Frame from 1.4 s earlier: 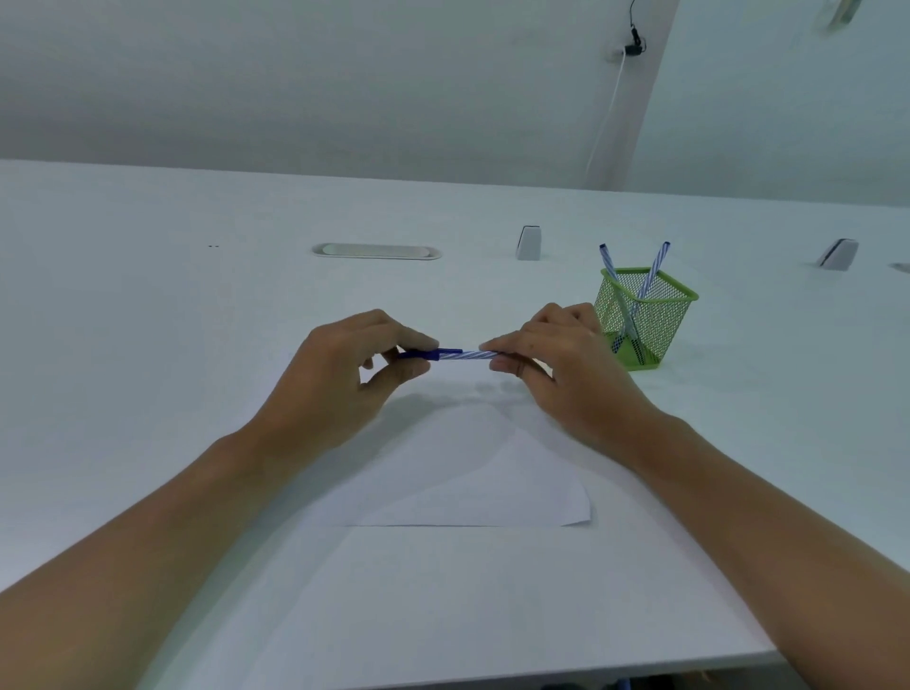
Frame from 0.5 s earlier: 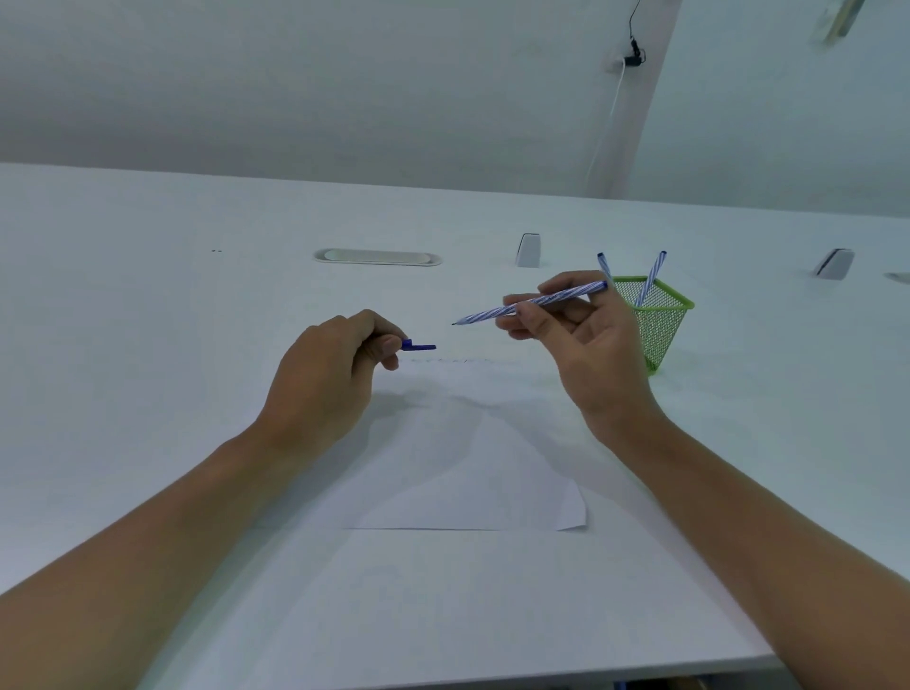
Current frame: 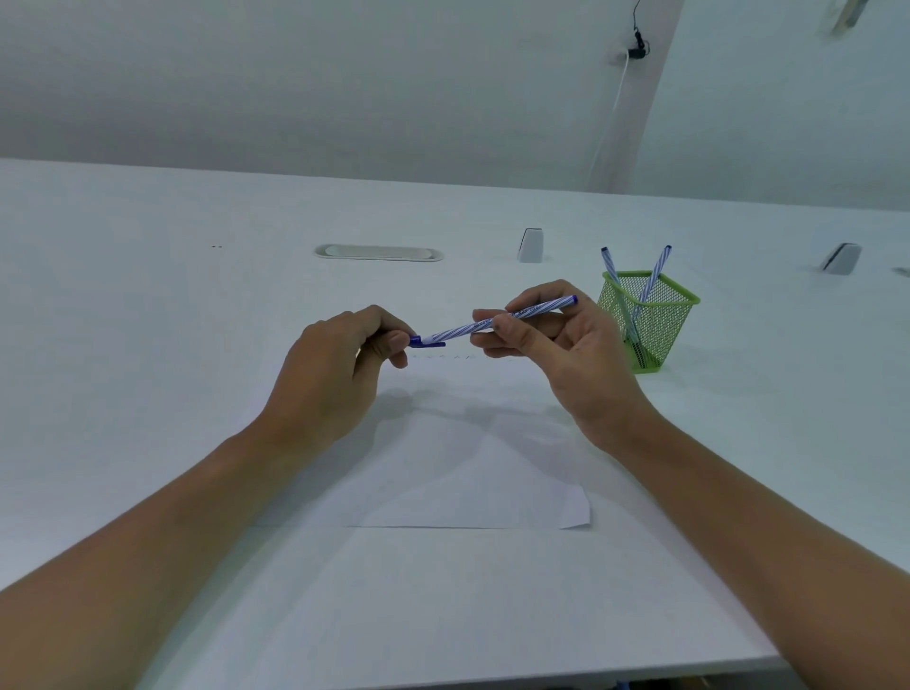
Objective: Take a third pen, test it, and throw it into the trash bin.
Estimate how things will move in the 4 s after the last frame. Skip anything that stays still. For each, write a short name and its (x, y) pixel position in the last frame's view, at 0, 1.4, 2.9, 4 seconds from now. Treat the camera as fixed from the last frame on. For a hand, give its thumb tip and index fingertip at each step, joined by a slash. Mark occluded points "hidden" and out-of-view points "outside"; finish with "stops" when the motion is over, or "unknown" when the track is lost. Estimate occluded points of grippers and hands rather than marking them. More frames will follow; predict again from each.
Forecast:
blue and white striped pen: (500, 320) (504, 315) (748, 248) outside
blue pen cap: (419, 341) (438, 340) (684, 283) outside
left hand: (393, 330)/(408, 343) (431, 358)/(435, 352) (461, 451)/(462, 389) outside
right hand: (506, 325)/(513, 313) (512, 306)/(518, 308) (778, 227)/(792, 229) outside

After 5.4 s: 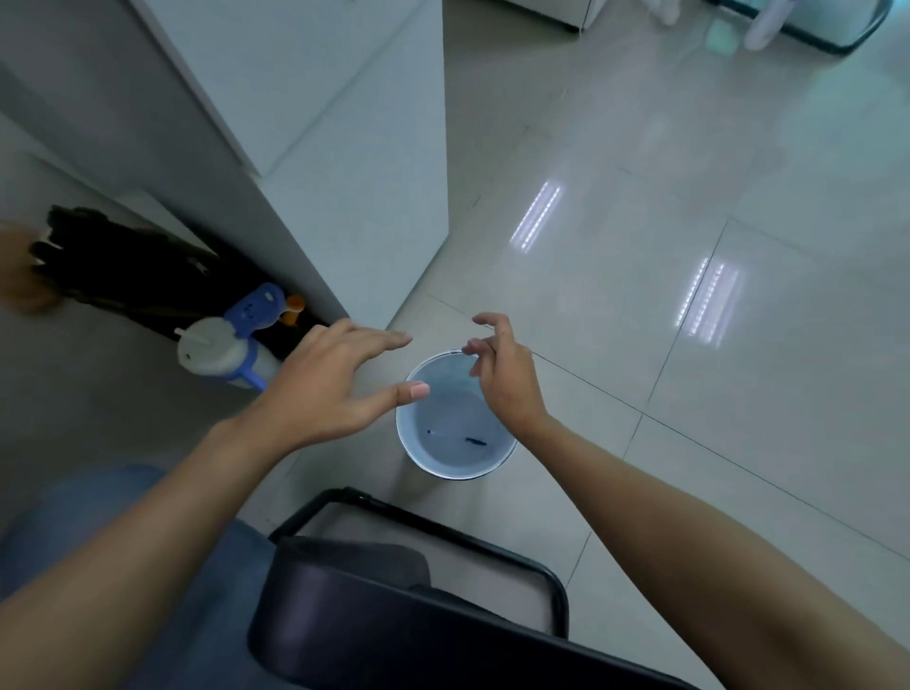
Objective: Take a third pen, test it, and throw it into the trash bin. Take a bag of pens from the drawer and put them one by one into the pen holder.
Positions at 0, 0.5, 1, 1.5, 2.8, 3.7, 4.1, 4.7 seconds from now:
left hand: (426, 388)/(411, 339) (327, 315)/(299, 215) unknown
right hand: (491, 349)/(476, 325) (398, 143)/(391, 116) unknown

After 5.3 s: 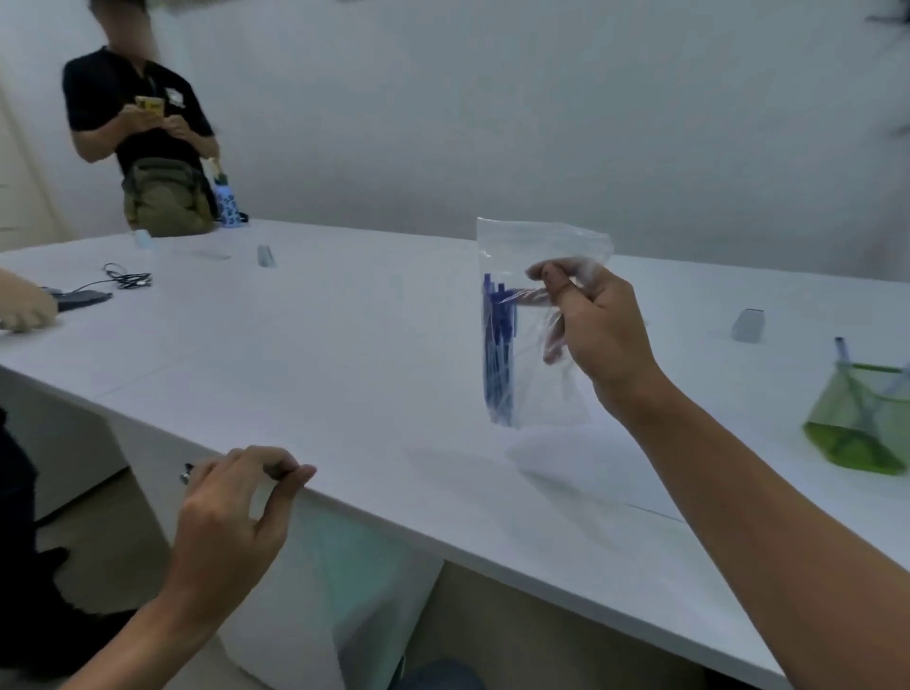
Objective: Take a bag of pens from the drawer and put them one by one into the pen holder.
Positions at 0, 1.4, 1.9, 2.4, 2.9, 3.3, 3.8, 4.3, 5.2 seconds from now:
clear plastic bag: (537, 324) (665, 377) (673, 391) (673, 383) (679, 390) (679, 388) (683, 380) (692, 397) (674, 402)
translucent blue pen: hidden hidden hidden hidden (658, 385) (654, 398) (661, 389) (710, 374) (860, 403)
left hand: (306, 471)/(290, 471) (670, 339)/(656, 364) (679, 369)/(662, 378) (672, 347)/(636, 368) (671, 359)/(647, 367) (692, 352)/(642, 374) (682, 343)/(647, 371) (690, 367)/(642, 379) (675, 362)/(647, 379)
right hand: (554, 272)/(534, 278) (706, 372)/(702, 357) (709, 357)/(701, 362) (703, 363)/(697, 375) (694, 360)/(684, 373) (718, 344)/(696, 363) (723, 342)/(703, 340) (780, 330)/(765, 327) outside

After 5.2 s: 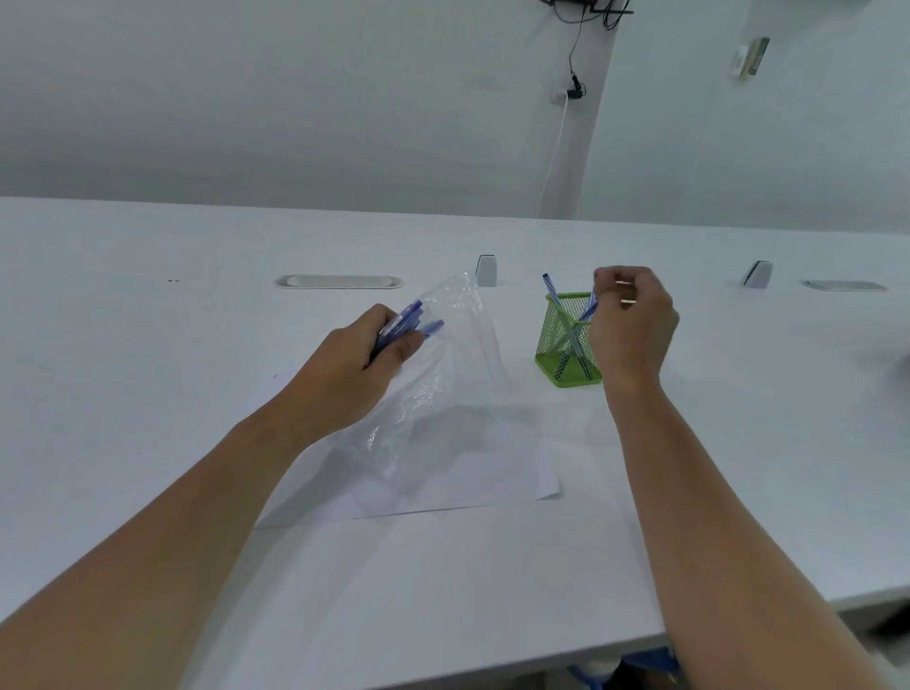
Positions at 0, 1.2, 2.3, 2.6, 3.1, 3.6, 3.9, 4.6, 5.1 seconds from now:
clear plastic bag: (424, 373) (424, 359) (427, 354) (422, 370) (431, 358) (415, 349) (415, 350) (401, 361) (421, 356)
translucent blue pen: hidden hidden hidden hidden (434, 315) (575, 266) (601, 254) hidden hidden
translucent blue pen: hidden hidden hidden hidden (403, 364) (380, 350) (382, 352) hidden hidden
left hand: (415, 327)/(393, 353) (414, 314)/(393, 355) (407, 319)/(400, 341) (421, 329)/(407, 362) (422, 321)/(414, 352) (395, 315)/(383, 346) (395, 316)/(385, 346) (403, 319)/(390, 345) (414, 332)/(417, 329)
right hand: (609, 271)/(602, 276) (503, 275)/(494, 284) (473, 300)/(474, 301) (444, 312)/(441, 314) (489, 284)/(483, 285) (643, 233)/(630, 244) (670, 237)/(654, 245) (435, 338)/(439, 327) (458, 323)/(435, 291)

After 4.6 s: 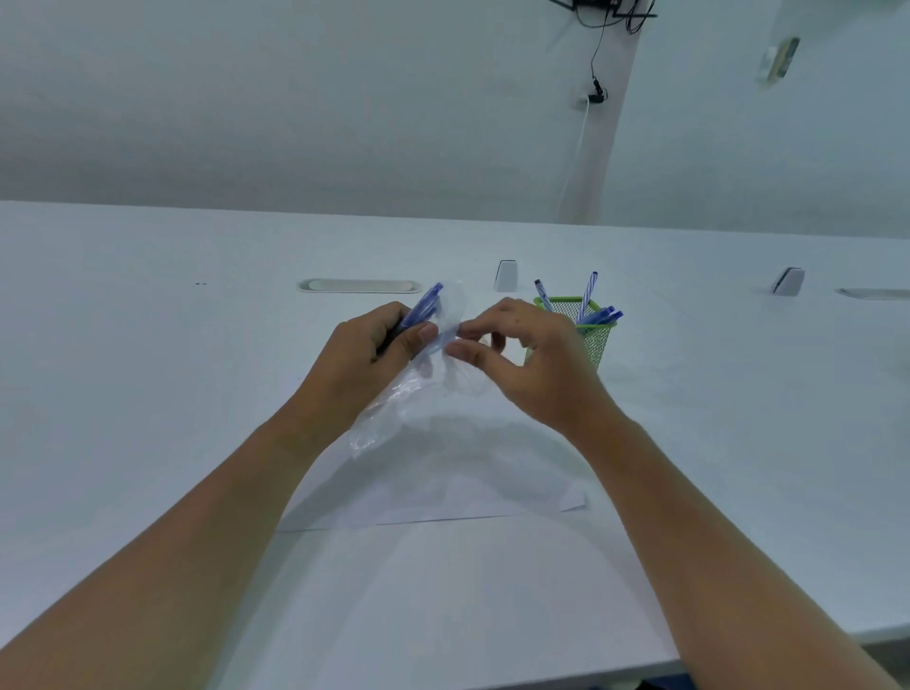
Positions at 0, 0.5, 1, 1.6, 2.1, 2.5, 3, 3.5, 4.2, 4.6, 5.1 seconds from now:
clear plastic bag: (424, 367) (444, 362) (446, 337) (455, 344) (451, 344) (438, 347) (446, 368) (438, 333) (432, 346) (440, 359) (424, 349)
translucent blue pen: hidden hidden (477, 309) (640, 272) hidden hidden hidden hidden hidden hidden hidden
translucent blue pen: hidden hidden hidden hidden hidden hidden hidden (626, 259) (584, 301) (559, 325) (559, 325)
translucent blue pen: hidden hidden hidden hidden hidden hidden hidden (400, 308) (417, 317) (444, 327) (579, 266)
left hand: (426, 324)/(413, 351) (437, 337)/(441, 335) (429, 317)/(425, 307) (429, 320)/(429, 331) (424, 317)/(426, 344) (427, 310)/(409, 350) (434, 335)/(417, 362) (411, 303)/(388, 355) (416, 308)/(437, 337) (428, 320)/(441, 342) (412, 313)/(407, 330)
right hand: (459, 344)/(463, 333) (481, 329)/(459, 296) (511, 286)/(506, 297) (703, 243)/(687, 249) (568, 266)/(565, 270) (481, 326)/(478, 330) (461, 340)/(459, 332) (709, 249)/(689, 258) (497, 305)/(501, 308) (463, 320)/(458, 311) (642, 248)/(634, 250)

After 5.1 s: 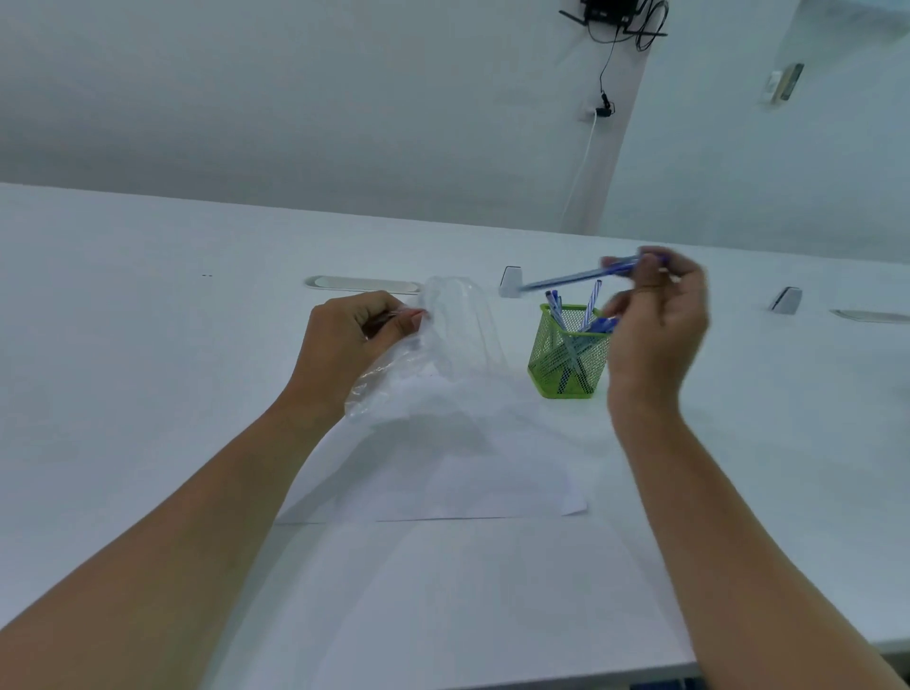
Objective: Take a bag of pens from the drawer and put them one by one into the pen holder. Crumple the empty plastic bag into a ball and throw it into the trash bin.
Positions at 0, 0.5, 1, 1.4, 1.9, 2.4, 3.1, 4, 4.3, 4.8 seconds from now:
clear plastic bag: (434, 349) (439, 355) (443, 354) (457, 350) (472, 340) (472, 374) (469, 447) (538, 518) (733, 569) outside
translucent blue pen: (590, 275) (586, 324) hidden hidden hidden hidden hidden hidden hidden hidden
left hand: (423, 313)/(417, 330) (428, 319)/(419, 337) (428, 319)/(420, 338) (441, 324)/(454, 324) (460, 320)/(512, 308) (466, 343)/(484, 393) (473, 424)/(484, 455) (555, 537)/(529, 473) (759, 584)/(743, 528) outside
right hand: (652, 259)/(644, 261) (636, 267)/(632, 264) (629, 263)/(616, 265) (474, 319)/(494, 272) (433, 352)/(508, 254) (450, 381)/(451, 302) (460, 412)/(450, 370) (547, 495)/(514, 477) (745, 558)/(717, 505) outside

